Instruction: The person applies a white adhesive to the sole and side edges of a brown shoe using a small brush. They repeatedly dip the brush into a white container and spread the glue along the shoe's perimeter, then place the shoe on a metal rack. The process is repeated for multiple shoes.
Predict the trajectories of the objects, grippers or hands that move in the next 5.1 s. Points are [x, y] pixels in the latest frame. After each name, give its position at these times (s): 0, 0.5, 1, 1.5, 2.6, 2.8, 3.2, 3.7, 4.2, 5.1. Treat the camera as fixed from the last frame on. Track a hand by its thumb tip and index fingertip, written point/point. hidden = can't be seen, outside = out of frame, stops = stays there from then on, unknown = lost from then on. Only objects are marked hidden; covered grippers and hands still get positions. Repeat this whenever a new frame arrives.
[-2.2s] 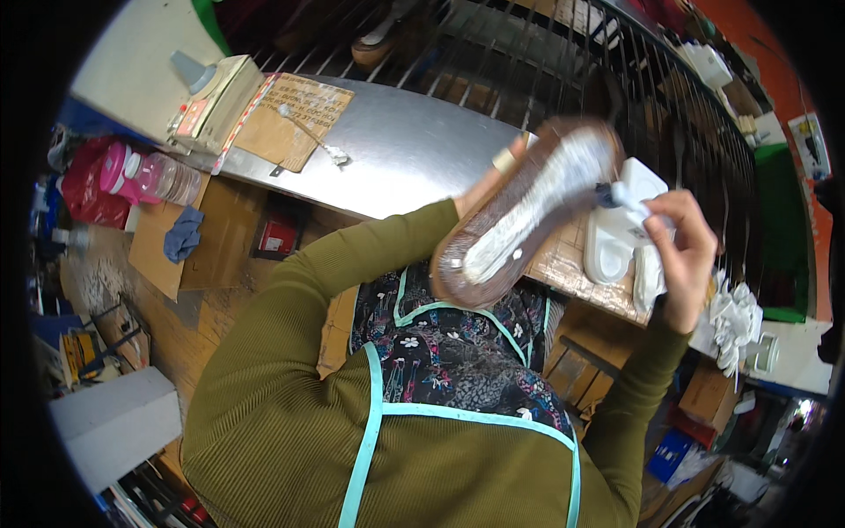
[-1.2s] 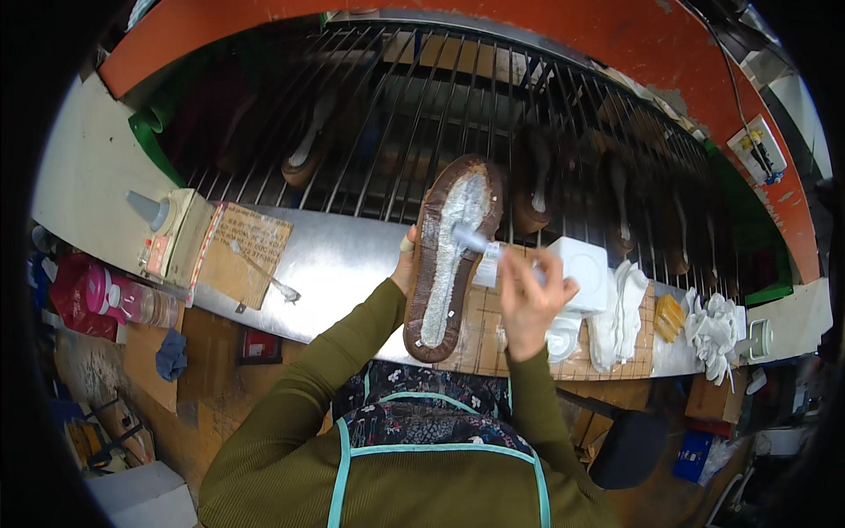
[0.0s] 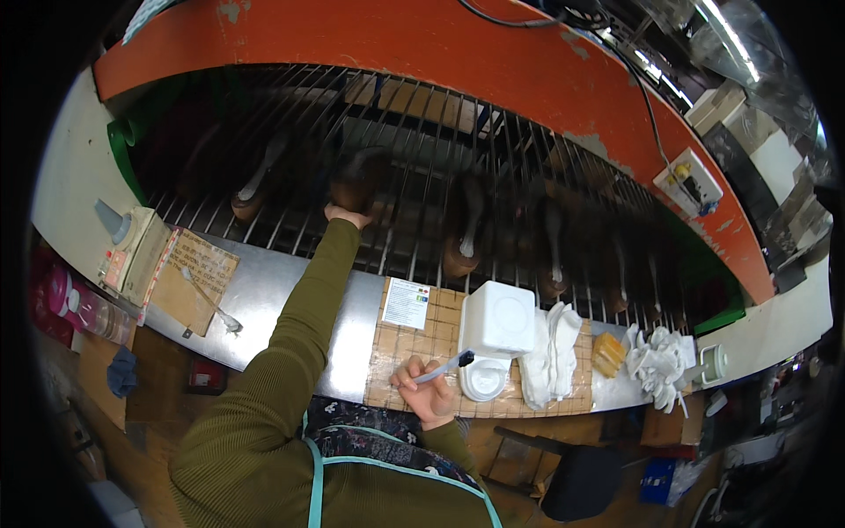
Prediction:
small white-handled glue brush: [442, 370] [486, 228] [503, 193] [553, 322] [499, 389] [492, 390] [452, 370] [484, 282] [482, 304] [446, 396]
brown suede shoe on a teal last: [358, 182] [339, 186] stops
brown suede shoe on a teal last: [463, 226] [463, 226] [460, 222] [411, 316] [313, 319] [365, 336] [416, 338] [410, 349] [416, 351] [410, 342]
left hand: [337, 191]/[350, 190] [375, 242]/[407, 240] [390, 238]/[422, 251] [372, 326]/[413, 307] [361, 344]/[333, 302] [377, 344]/[352, 316] [407, 337]/[388, 328] [390, 350]/[385, 353] [396, 344]/[390, 348] [414, 320]/[393, 300]
right hand: [439, 375]/[430, 371] [451, 247]/[479, 253] [464, 223]/[501, 215] [502, 354]/[525, 339] [516, 399]/[511, 407] [499, 404]/[497, 402] [464, 392]/[475, 383] [494, 315]/[503, 303] [495, 324]/[504, 312] [459, 390]/[471, 377]

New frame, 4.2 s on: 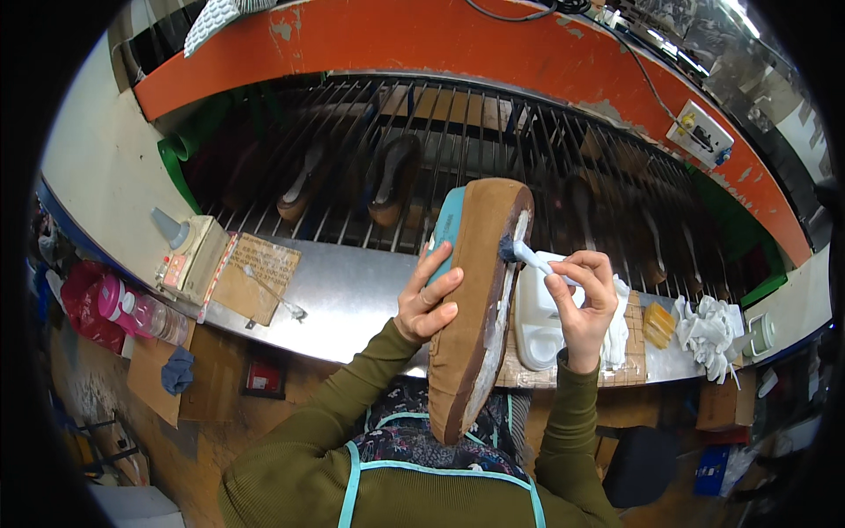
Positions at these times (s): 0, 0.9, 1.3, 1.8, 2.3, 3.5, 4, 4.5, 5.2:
small white-handled glue brush: [532, 259] [507, 352] [510, 355] [502, 322] [511, 321] [544, 262] [544, 325] [555, 351] [551, 338]
brown suede shoe on a teal last: [477, 308] [470, 301] [463, 301] [459, 304] [462, 291] [499, 282] [491, 328] [426, 321] [461, 322]
left hand: [458, 306]/[453, 303] [473, 284]/[453, 261] [467, 287]/[450, 248] [459, 290]/[448, 255] [456, 280]/[453, 238] [485, 351]/[493, 270] [473, 408]/[505, 345] [368, 272]/[430, 267] [434, 288]/[463, 292]
right hand: [546, 276]/[553, 264] [519, 345]/[529, 331] [517, 372]/[519, 363] [512, 346]/[518, 336] [523, 339]/[528, 329] [537, 281]/[549, 263] [548, 324]/[551, 311] [572, 364]/[576, 362] [564, 353]/[567, 348]

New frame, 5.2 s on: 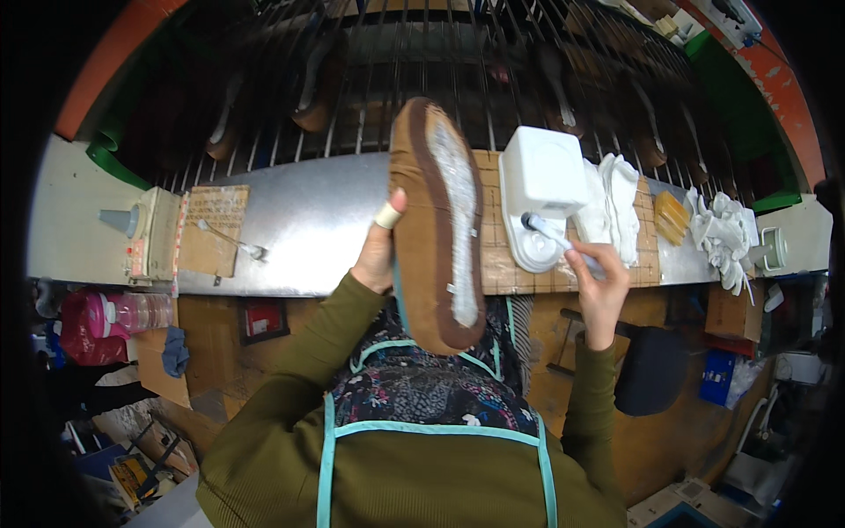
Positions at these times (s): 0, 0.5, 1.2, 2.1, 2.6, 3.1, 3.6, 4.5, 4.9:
small white-handled glue brush: [551, 234] [488, 176] [484, 114] [511, 190] [476, 278] [463, 218] [472, 254] [492, 259] [430, 256]
brown suede shoe on a teal last: [437, 224] [447, 215] [439, 207] [437, 223] [404, 230] [395, 234] [395, 214] [417, 218] [380, 255]
left hand: [391, 190]/[434, 186] [421, 224]/[438, 175] [415, 221]/[431, 164] [399, 191]/[435, 172] [372, 213]/[385, 178] [377, 223]/[383, 182] [375, 193]/[381, 160] [398, 145]/[428, 154] [383, 207]/[427, 194]
right hand: [568, 253]/[572, 246] [515, 203]/[522, 188] [512, 135]/[521, 116] [530, 217]/[536, 201] [496, 300]/[499, 288] [486, 241]/[493, 227] [491, 270]/[495, 256] [514, 265]/[518, 248] [454, 252]/[451, 227]

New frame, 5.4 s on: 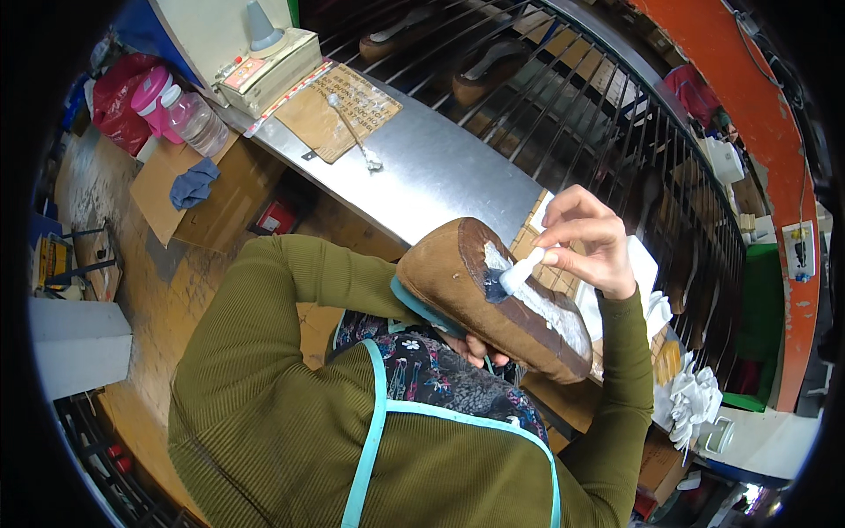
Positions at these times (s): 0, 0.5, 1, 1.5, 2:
small white-handled glue brush: [522, 269] [630, 244] [618, 229] [576, 346] [572, 353]
brown suede shoe on a teal last: [491, 298] [526, 244] [544, 231] [551, 147] [570, 148]
left hand: [511, 301]/[534, 334] [526, 189]/[556, 215] [538, 180]/[560, 203] [551, 142]/[569, 146] [549, 145]/[557, 158]
right hand: [541, 265]/[538, 241] [641, 277]/[659, 269] [638, 263]/[650, 261] [599, 363]/[603, 364] [620, 367]/[630, 360]

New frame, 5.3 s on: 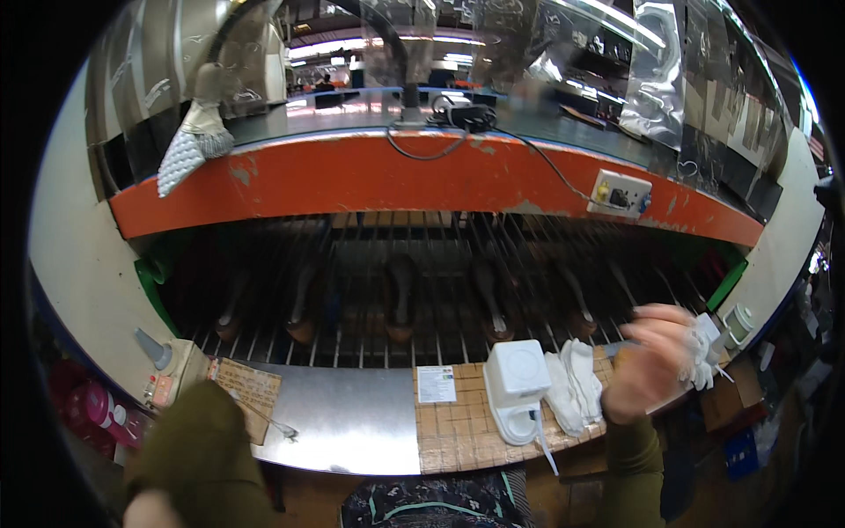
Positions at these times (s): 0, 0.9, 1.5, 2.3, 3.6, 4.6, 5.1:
small white-handled glue brush: [545, 449] [545, 449] [545, 439] [546, 427] [478, 399] [472, 361] [473, 390]
brown suede shoe on a teal last: [490, 297] [498, 297] [444, 448] [354, 422] [443, 400] [437, 404] [436, 389]
right hand: [619, 366]/[630, 344] [500, 311]/[512, 283] [534, 456]/[530, 388] [558, 436]/[559, 429] [491, 410]/[492, 395] [494, 366]/[489, 353] [493, 394]/[490, 380]

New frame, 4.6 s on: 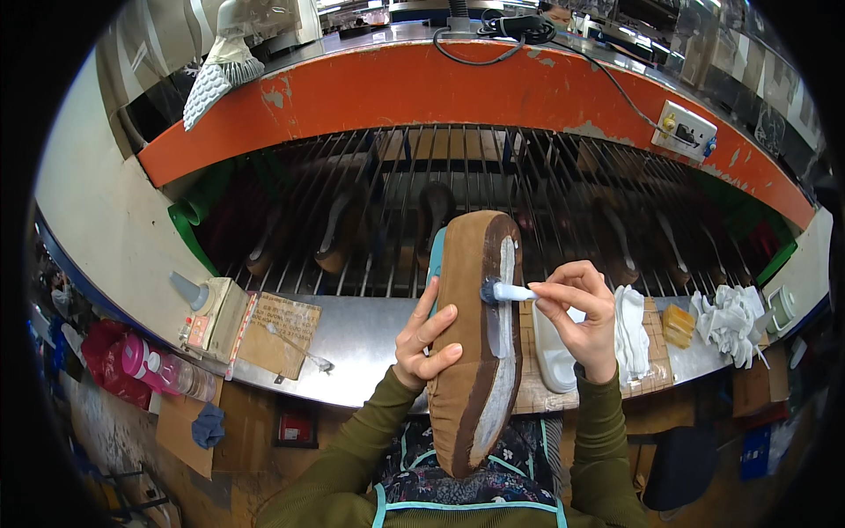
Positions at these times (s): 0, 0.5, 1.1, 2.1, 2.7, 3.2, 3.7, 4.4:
small white-handled glue brush: [514, 293] [513, 325] [525, 374] [518, 355] [538, 340] [526, 367] [526, 342] [566, 340]
brown suede shoe on a teal last: [474, 341] [473, 323] [465, 322] [463, 315] [484, 306] [476, 315] [474, 310] [505, 295]
left hand: [463, 344]/[459, 342] [463, 324]/[457, 323] [457, 325]/[454, 327] [461, 313]/[459, 313] [476, 295]/[479, 276] [472, 310]/[472, 284] [469, 303]/[470, 275] [498, 292]/[488, 246]
right hand: [537, 300]/[533, 285] [535, 331]/[532, 316] [533, 384]/[531, 368] [531, 365]/[528, 350] [545, 365]/[545, 350] [536, 384]/[537, 368] [540, 354]/[538, 339] [571, 355]/[571, 338]

